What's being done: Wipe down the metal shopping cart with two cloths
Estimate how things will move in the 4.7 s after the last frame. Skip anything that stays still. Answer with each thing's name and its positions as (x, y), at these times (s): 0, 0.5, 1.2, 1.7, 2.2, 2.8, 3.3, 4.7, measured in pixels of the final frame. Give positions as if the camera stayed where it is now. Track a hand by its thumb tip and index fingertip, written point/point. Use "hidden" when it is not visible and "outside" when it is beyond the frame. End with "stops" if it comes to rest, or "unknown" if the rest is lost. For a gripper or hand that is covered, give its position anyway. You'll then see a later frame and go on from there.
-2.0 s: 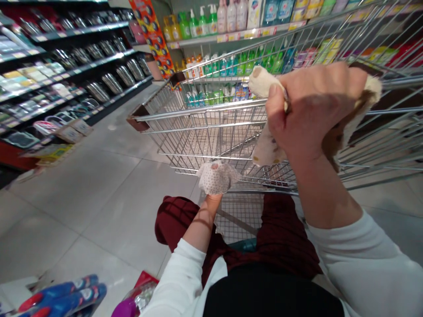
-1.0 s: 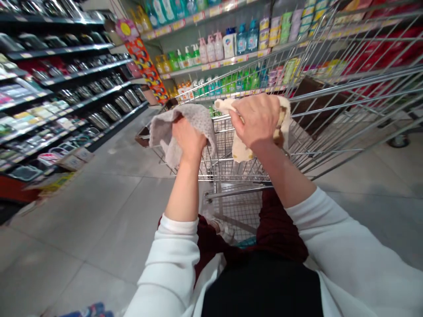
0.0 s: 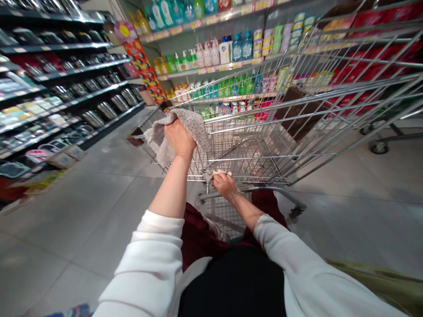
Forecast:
cream polka-dot cloth: (219, 177) (228, 173) (226, 175) (231, 172) (237, 178) (240, 177) (244, 181) (256, 184)
right hand: (213, 182)/(212, 183) (221, 175)/(218, 174) (229, 175)/(225, 175) (236, 170)/(232, 170) (240, 174)/(235, 174) (244, 177)/(239, 176) (247, 178)/(243, 178) (261, 181)/(255, 179)

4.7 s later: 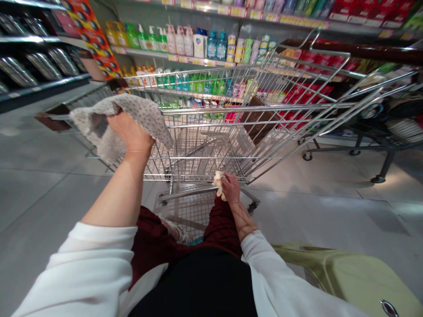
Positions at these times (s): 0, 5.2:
cream polka-dot cloth: (221, 184) (289, 152)
right hand: (225, 181)/(220, 179) (302, 139)/(299, 138)

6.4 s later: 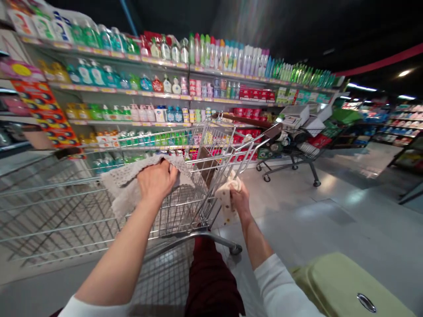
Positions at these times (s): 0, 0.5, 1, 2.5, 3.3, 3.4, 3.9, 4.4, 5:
cream polka-dot cloth: (228, 195) (272, 140) (227, 168) (231, 190) (203, 205) (203, 205) (211, 183) (199, 211) (209, 173)
left hand: (174, 163)/(167, 167) (170, 165)/(162, 169) (169, 166)/(162, 169) (169, 167)/(164, 170) stops
right hand: (232, 182)/(233, 180) (274, 121)/(274, 120) (215, 163)/(212, 156) (233, 188)/(235, 183) (204, 213)/(201, 200) (208, 212)/(202, 201) (201, 184)/(203, 166) (194, 217)/(188, 206) (201, 178)/(200, 160)

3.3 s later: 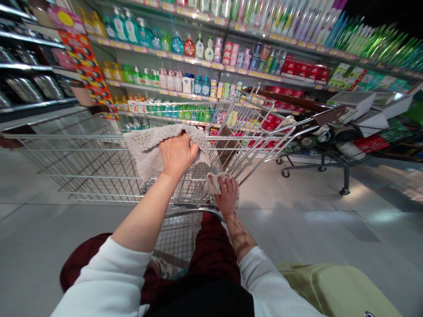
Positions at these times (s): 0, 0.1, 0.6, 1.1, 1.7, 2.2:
cream polka-dot cloth: (218, 185) (218, 184) (232, 165) (213, 189) (233, 155) (207, 192)
right hand: (217, 192)/(217, 179) (222, 192)/(218, 180) (221, 163)/(227, 145) (207, 194)/(203, 182) (223, 158)/(226, 138) (199, 192)/(192, 189)

